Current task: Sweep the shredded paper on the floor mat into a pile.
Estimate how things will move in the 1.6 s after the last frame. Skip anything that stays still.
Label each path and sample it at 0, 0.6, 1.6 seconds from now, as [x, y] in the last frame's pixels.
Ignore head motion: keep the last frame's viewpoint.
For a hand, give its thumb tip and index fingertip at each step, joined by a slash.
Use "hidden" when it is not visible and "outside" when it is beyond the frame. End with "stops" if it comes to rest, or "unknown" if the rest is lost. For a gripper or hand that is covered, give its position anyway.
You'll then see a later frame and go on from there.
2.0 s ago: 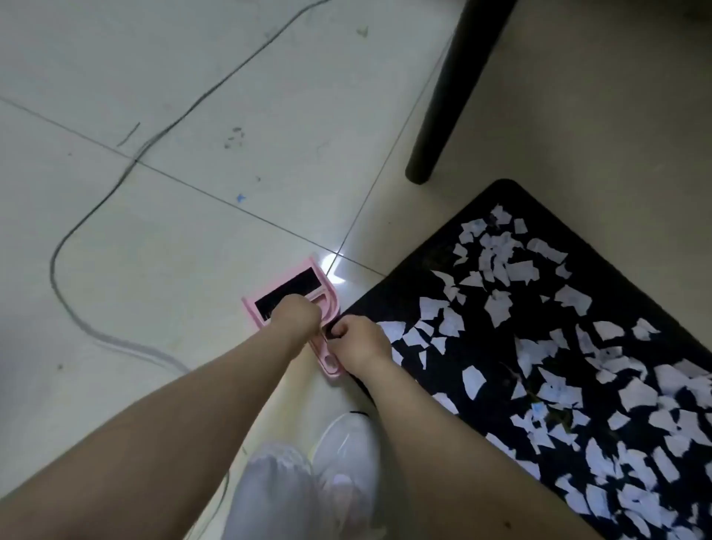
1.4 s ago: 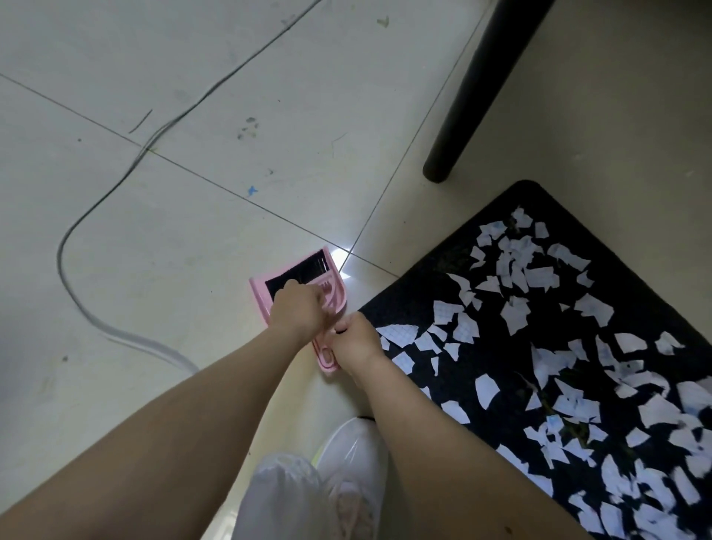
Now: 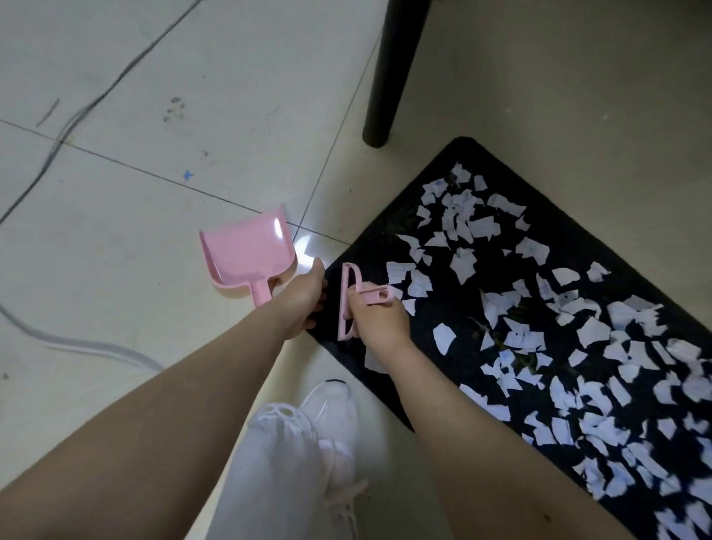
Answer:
pink hand brush with black bristles: [356, 298] [383, 299] [433, 337]
shredded white paper: [528, 334] [528, 334] [553, 345]
left hand: [321, 257]/[332, 282] [349, 260]/[358, 285] [369, 272]/[374, 297]
right hand: [353, 293]/[349, 312] [379, 294]/[377, 310] [432, 329]/[433, 339]

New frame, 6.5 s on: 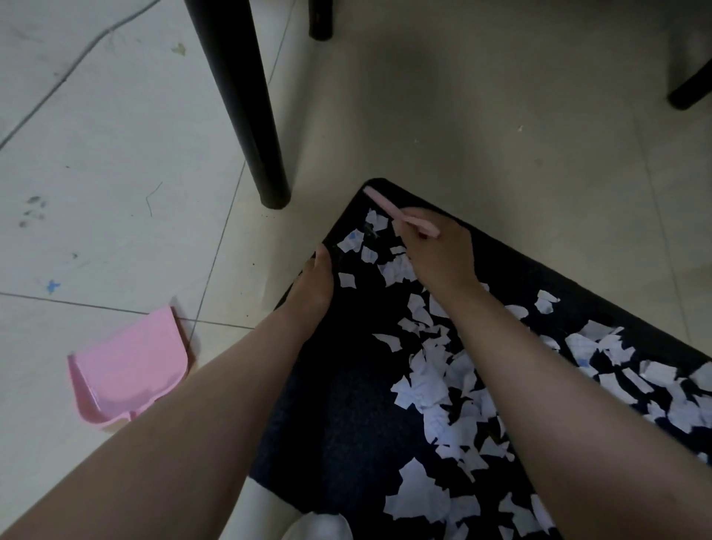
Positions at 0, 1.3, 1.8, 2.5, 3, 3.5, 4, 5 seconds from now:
pink hand brush with black bristles: [395, 214] [348, 257] [366, 248] [377, 271] [387, 305] [395, 343] [431, 245] [448, 280]
shredded white paper: [451, 373] [443, 376] [448, 384] [448, 387] [448, 392] [450, 398] [460, 386] [455, 372]
left hand: [323, 240]/[325, 254] [305, 266]/[299, 269] [303, 265]/[301, 272] [308, 271]/[313, 280] [310, 271]/[313, 281] [315, 275]/[315, 279] [368, 267]/[365, 274] [367, 264]/[360, 268]
right hand: [403, 217]/[393, 227] [353, 256]/[350, 259] [370, 246]/[365, 249] [382, 272]/[378, 272] [392, 302]/[398, 301] [401, 337]/[400, 339] [434, 243]/[437, 249] [451, 280]/[452, 280]

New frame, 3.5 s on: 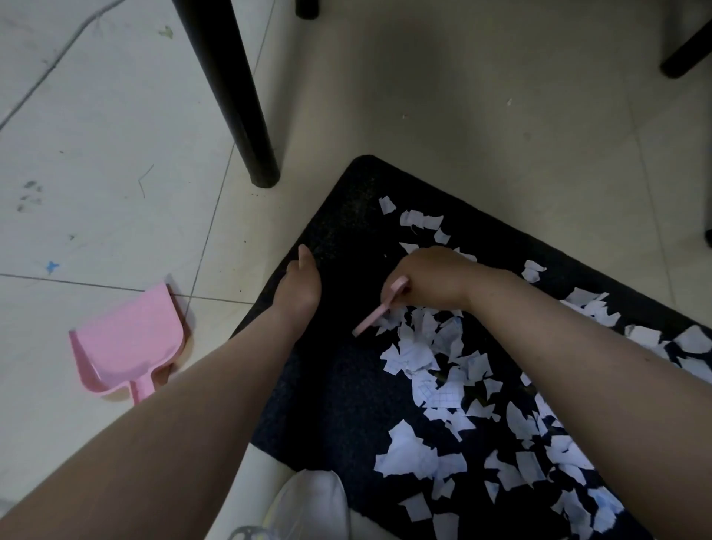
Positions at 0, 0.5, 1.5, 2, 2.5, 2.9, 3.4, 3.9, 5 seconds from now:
pink hand brush with black bristles: [380, 310] [414, 213] [432, 249] [397, 173] [423, 188] [420, 261] [425, 230] [450, 269] [457, 349]
shredded white paper: [434, 359] [444, 348] [439, 337] [433, 340] [436, 336] [436, 345] [440, 350] [445, 351] [509, 376]
left hand: [303, 247]/[305, 254] [353, 238]/[352, 247] [353, 236]/[348, 242] [362, 232]/[358, 243] [360, 231]/[357, 244] [356, 242]/[354, 255] [363, 254]/[361, 266] [368, 253]/[360, 268] [375, 307]/[375, 321]
right hand: [386, 302]/[385, 305] [416, 210]/[420, 218] [435, 248]/[437, 249] [406, 170]/[401, 176] [426, 188]/[424, 191] [425, 260]/[417, 263] [433, 232]/[420, 231] [460, 268]/[447, 269] [467, 348]/[452, 365]

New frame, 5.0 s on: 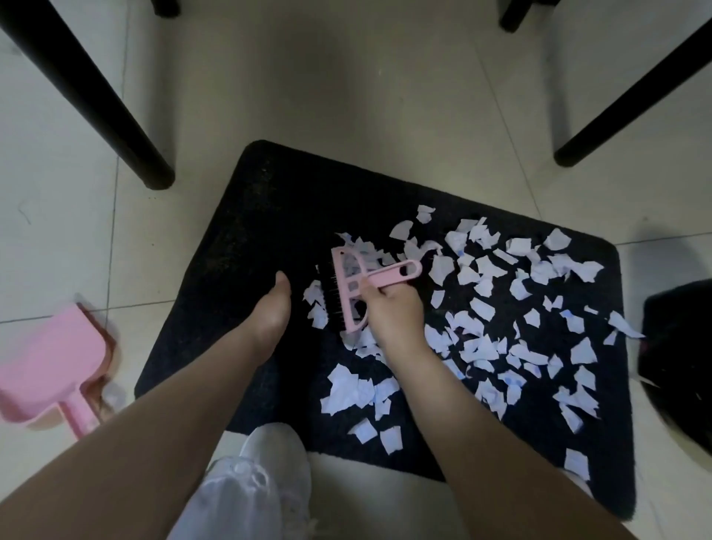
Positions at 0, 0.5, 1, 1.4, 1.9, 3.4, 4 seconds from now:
pink hand brush with black bristles: [356, 285] [347, 298] [352, 327] [353, 372] [365, 402] [386, 332] [386, 237]
shredded white paper: [400, 295] [381, 298] [396, 292] [390, 300] [396, 310] [399, 283] [402, 294]
left hand: [284, 271]/[294, 287] [273, 285]/[283, 302] [294, 293]/[308, 311] [290, 301]/[295, 319] [323, 313]/[327, 333] [323, 322]/[320, 316] [325, 291]/[306, 256]
right hand: [364, 282]/[355, 299] [353, 291]/[346, 310] [360, 325]/[352, 328] [361, 379]/[356, 391] [377, 407]/[367, 407] [392, 325]/[392, 330] [384, 225]/[394, 240]

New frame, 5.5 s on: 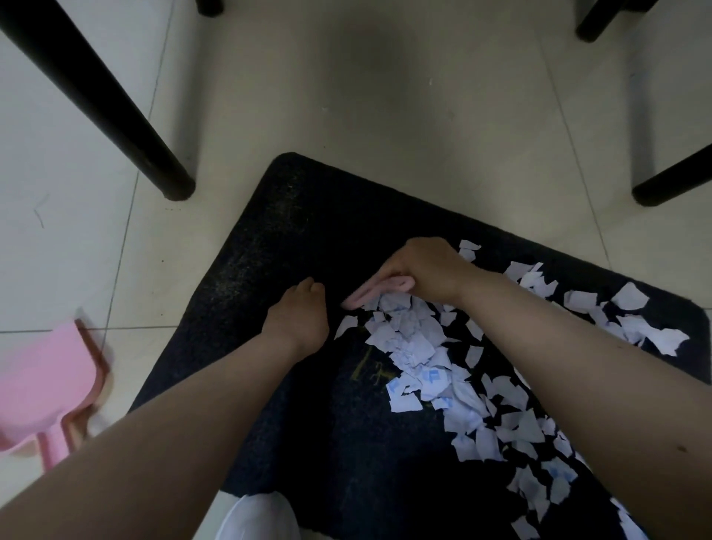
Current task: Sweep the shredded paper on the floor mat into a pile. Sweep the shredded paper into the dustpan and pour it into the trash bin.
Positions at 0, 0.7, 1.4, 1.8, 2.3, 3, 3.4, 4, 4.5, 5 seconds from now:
pink dustpan: [42, 387] [42, 387] [42, 387] [42, 387] [42, 387] [42, 387] [42, 387] [61, 375] [85, 363] [77, 340]
pink hand brush with black bristles: [373, 291] [368, 293] [442, 230] [468, 231] [474, 227] [450, 266] [416, 271] [175, 368] [65, 406] [186, 351]
shredded white paper: [423, 351] [429, 349] [424, 337] [424, 335] [427, 337] [427, 340] [410, 344] stops
left hand: [318, 313]/[317, 285] [314, 319]/[314, 294] [330, 315]/[340, 289] [352, 316]/[364, 288] [353, 318]/[363, 295] [352, 327]/[360, 303] [333, 326]/[331, 304] [66, 427]/[70, 419] [59, 438]/[35, 417] [45, 440]/[34, 418]
right hand: [388, 282]/[371, 282] [384, 279]/[366, 285] [450, 227]/[448, 234] [485, 233]/[498, 255] [481, 221]/[492, 230] [458, 262]/[449, 267] [423, 265]/[442, 303] [180, 349]/[205, 383] [51, 380]/[100, 395] [190, 327]/[197, 361]

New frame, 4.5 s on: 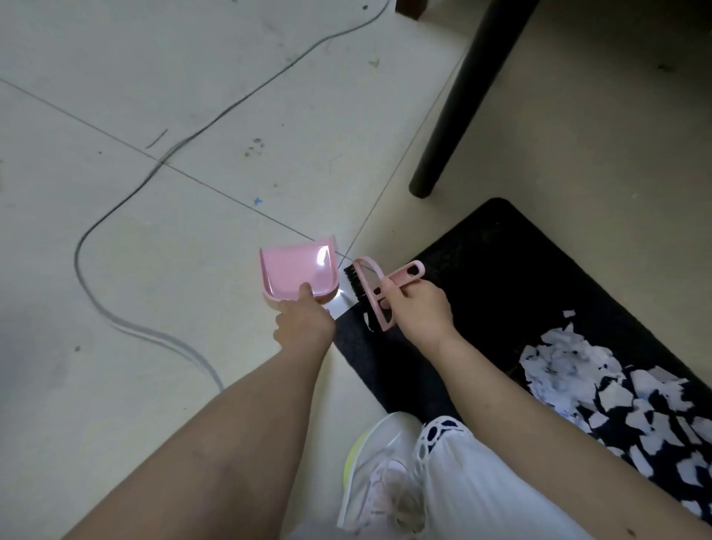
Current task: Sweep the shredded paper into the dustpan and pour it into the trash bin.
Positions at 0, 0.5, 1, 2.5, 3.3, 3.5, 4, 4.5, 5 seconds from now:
pink dustpan: [299, 271] [305, 253] [455, 310] [473, 339] [648, 298] outside outside outside outside
pink hand brush with black bristles: [374, 292] [446, 297] [606, 343] [575, 337] outside outside hidden outside outside
shredded white paper: [567, 372] [567, 372] [569, 396] [505, 351] outside outside outside outside outside
left hand: [322, 308]/[307, 288] [319, 305]/[313, 289] [438, 322]/[446, 306] [466, 336]/[474, 325] [686, 300]/[688, 297] outside outside outside outside
right hand: [388, 273]/[384, 296] [460, 285]/[448, 307] [628, 341]/[604, 360] [588, 330]/[587, 357] outside outside unknown

